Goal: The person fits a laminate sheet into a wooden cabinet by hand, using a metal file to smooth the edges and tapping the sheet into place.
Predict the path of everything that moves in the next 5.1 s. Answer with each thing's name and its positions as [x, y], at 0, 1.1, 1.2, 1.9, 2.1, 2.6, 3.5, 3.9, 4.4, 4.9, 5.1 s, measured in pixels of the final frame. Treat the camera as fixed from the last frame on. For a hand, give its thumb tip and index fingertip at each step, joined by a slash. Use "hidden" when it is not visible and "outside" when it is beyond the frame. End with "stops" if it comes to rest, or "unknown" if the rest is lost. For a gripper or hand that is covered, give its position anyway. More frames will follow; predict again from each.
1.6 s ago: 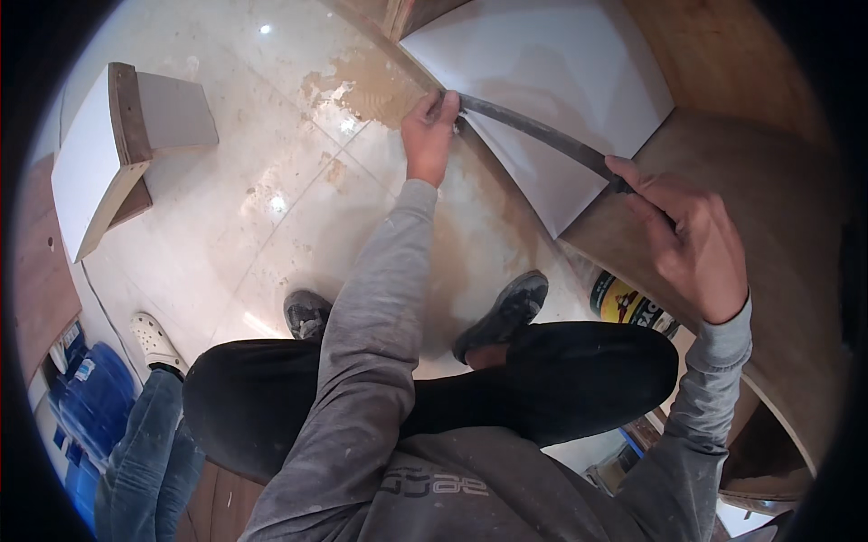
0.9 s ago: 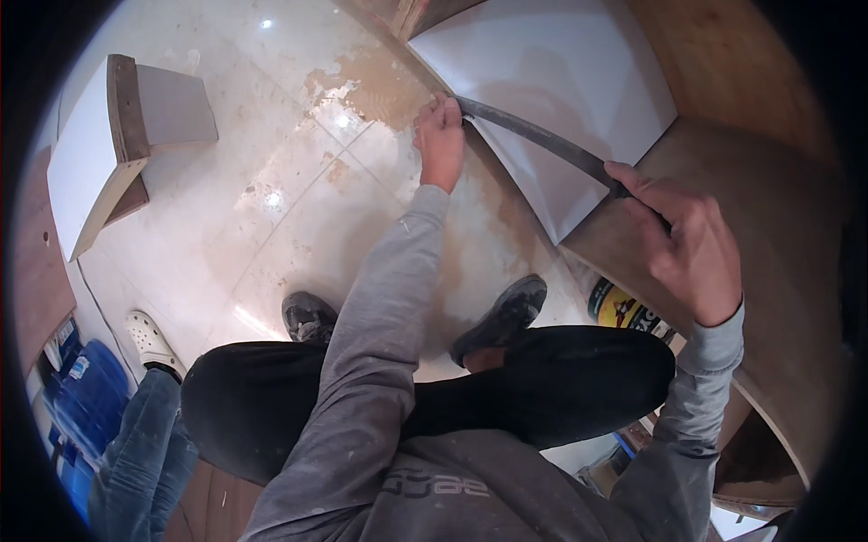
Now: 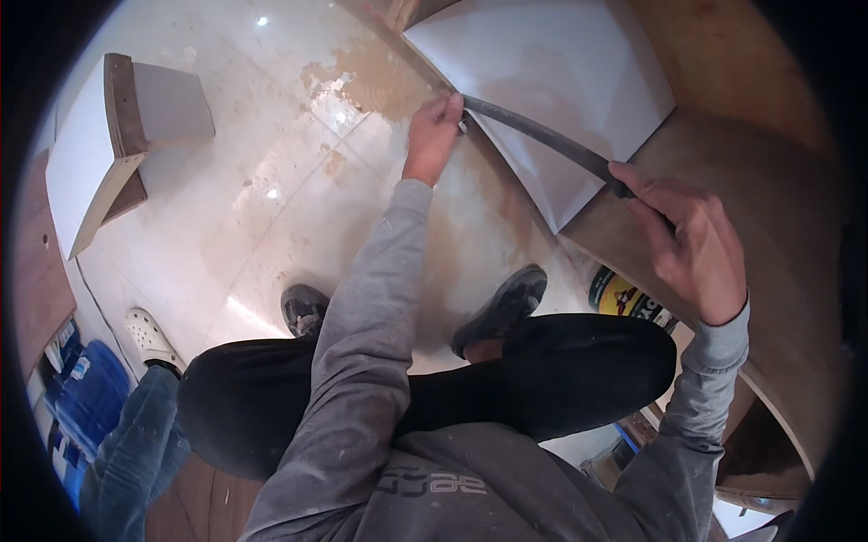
metal file with black handle: [562, 144] [547, 156] [553, 153] [550, 159] [567, 171] [563, 169] [577, 195] [578, 192] [564, 187] [583, 200] [553, 184]
left hand: [455, 93]/[460, 111] [497, 118]/[460, 117] [504, 123]/[461, 115] [524, 147]/[462, 125] [533, 151]/[455, 124] [537, 149]/[467, 114] [548, 169]/[472, 132] [550, 170]/[470, 133] unknown
right hand: [641, 204]/[621, 168] [623, 212]/[606, 177] [624, 215]/[606, 181] [619, 215]/[602, 182] [642, 233]/[625, 200] [640, 237]/[624, 202] [646, 265]/[629, 233] [648, 266]/[635, 231] [631, 253]/[614, 217] [645, 268]/[629, 232] [622, 254]/[604, 218]

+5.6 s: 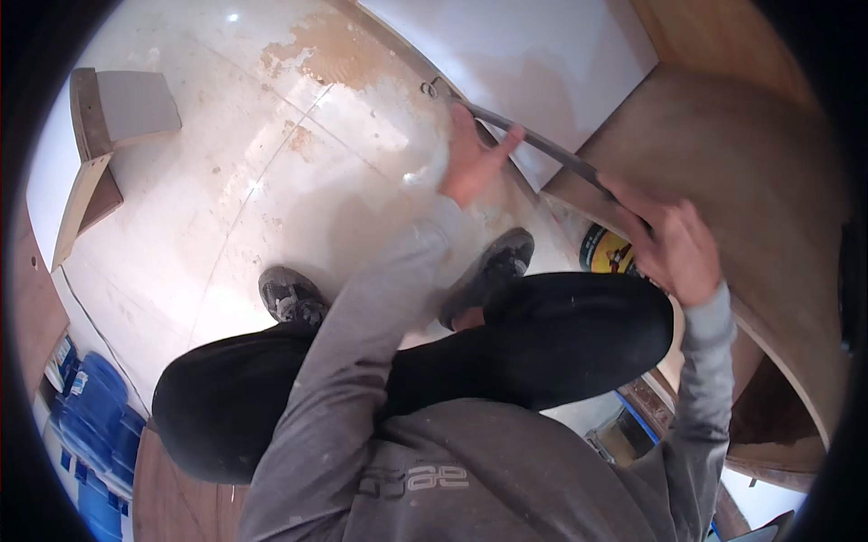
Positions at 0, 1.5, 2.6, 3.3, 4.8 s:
metal file with black handle: [555, 150] [567, 172] [573, 183] [578, 189] [579, 199]
right hand: [625, 218]/[608, 186] [633, 234]/[614, 205] [639, 241]/[619, 211] [650, 241]/[626, 211] [645, 249]/[627, 223]

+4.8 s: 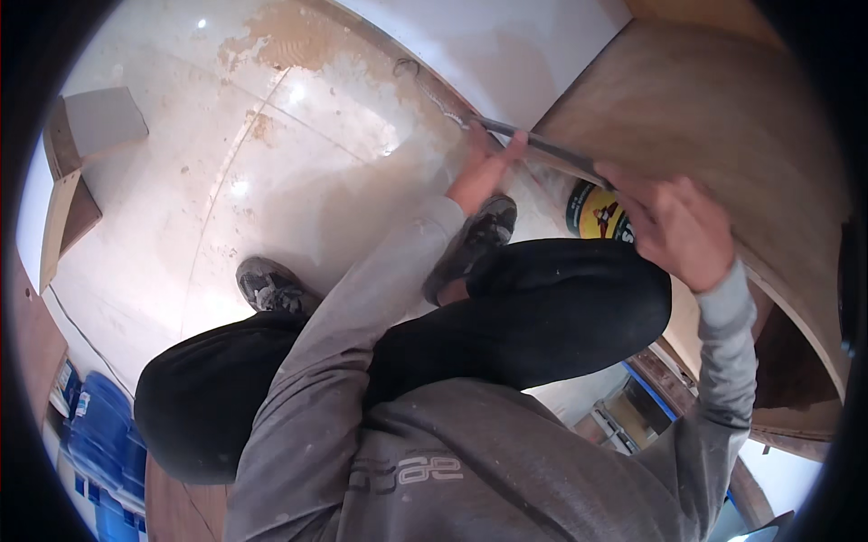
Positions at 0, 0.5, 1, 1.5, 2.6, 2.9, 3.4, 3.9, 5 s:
metal file with black handle: [559, 153] [572, 158] [572, 158] [563, 160] [567, 166] [583, 169] [581, 183] [573, 166] [587, 173]
left hand: [522, 133]/[471, 122] [531, 137]/[477, 129] [530, 138]/[480, 132] [530, 143]/[480, 136] [538, 149]/[495, 149] [544, 148]/[498, 150] [550, 184]/[524, 171] [471, 138]/[466, 130] [540, 154]/[497, 154]
right hand: [635, 200]/[612, 173] [652, 205]/[626, 173] [644, 199]/[621, 172] [636, 198]/[611, 174] [629, 193]/[609, 174] [645, 198]/[624, 175] [648, 216]/[623, 194] [658, 205]/[632, 171] [655, 202]/[635, 180]

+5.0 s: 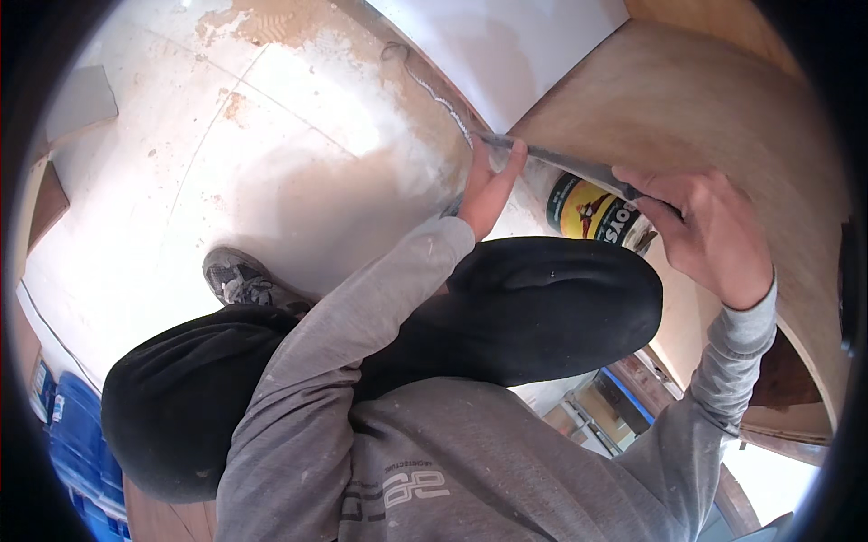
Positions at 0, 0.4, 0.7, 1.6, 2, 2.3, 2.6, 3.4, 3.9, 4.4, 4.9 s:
metal file with black handle: [575, 165] [568, 159] [558, 164] [554, 154] [566, 149] [569, 155] [569, 147] [557, 150] [550, 133] [556, 142] [545, 125]
left hand: [524, 143]/[476, 140] [526, 140]/[489, 136] [527, 151]/[487, 147] [523, 139]/[478, 136] [534, 140]/[469, 118] [536, 147]/[493, 132] [537, 133]/[473, 115] [538, 143]/[497, 123] [525, 122]/[480, 105] [525, 126]/[483, 105] [512, 104]/[465, 84]
right hand: [651, 202]/[630, 177] [641, 188]/[619, 162] [631, 197]/[611, 174] [624, 187]/[603, 161] [643, 187]/[619, 162] [632, 191]/[610, 166] [642, 192]/[622, 165] [630, 191]/[607, 162] [623, 179]/[603, 147] [628, 188]/[607, 162] [625, 179]/[603, 147]

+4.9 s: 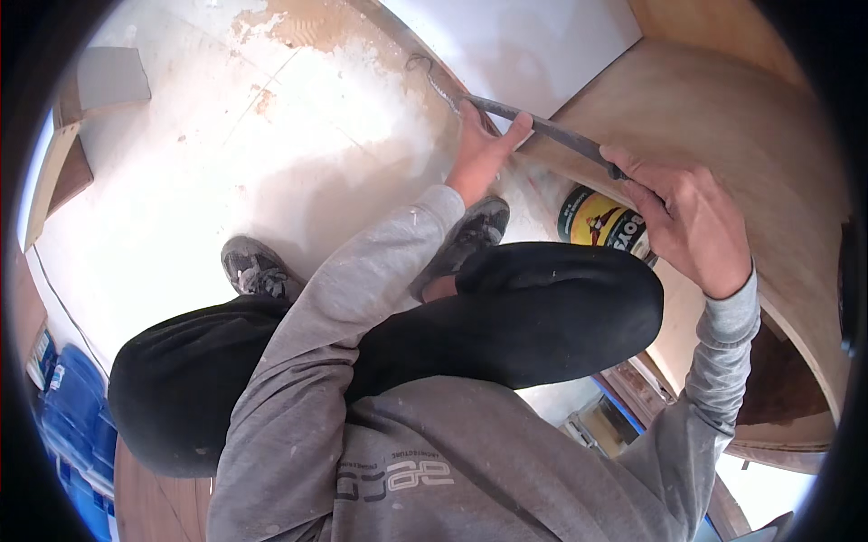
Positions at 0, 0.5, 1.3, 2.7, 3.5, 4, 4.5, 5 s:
metal file with black handle: [560, 135] [544, 142] [564, 146] [547, 124] [553, 125] [551, 115] [542, 101] [534, 100]
left hand: [530, 115]/[487, 96] [478, 91]/[470, 91] [526, 131]/[482, 105] [525, 113]/[477, 88] [527, 114]/[475, 89] [525, 111]/[452, 82] [509, 94]/[449, 74] [506, 90]/[453, 73]
right hand: [633, 186]/[612, 155] [617, 200]/[598, 165] [629, 195]/[614, 167] [628, 168]/[606, 133] [627, 170]/[604, 139] [630, 169]/[607, 136] [624, 155]/[596, 120] [621, 154]/[594, 120]

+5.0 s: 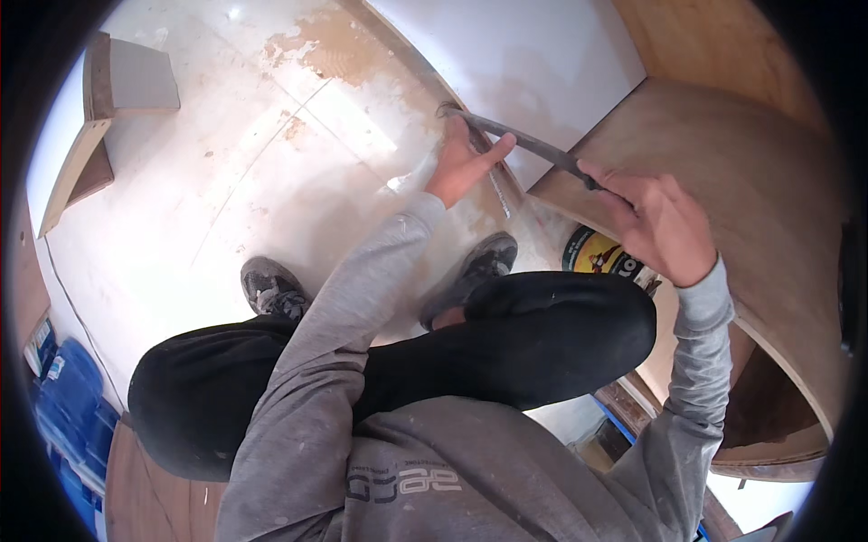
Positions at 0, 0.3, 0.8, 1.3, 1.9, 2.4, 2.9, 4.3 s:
metal file with black handle: [540, 148] [541, 151] [547, 154] [556, 162] [542, 140] [526, 138] [540, 146] [524, 135]
left hand: [515, 136]/[463, 115] [509, 132]/[466, 115] [515, 129]/[445, 101] [524, 142]/[450, 114] [509, 126]/[439, 96] [503, 120]/[443, 90] [508, 130]/[441, 99] [496, 123]/[433, 93]
right hand: [616, 200]/[594, 170] [613, 191]/[592, 164] [626, 212]/[606, 176] [625, 216]/[609, 185] [615, 197]/[592, 164] [600, 190]/[578, 154] [611, 210]/[591, 173] [595, 192]/[575, 155]

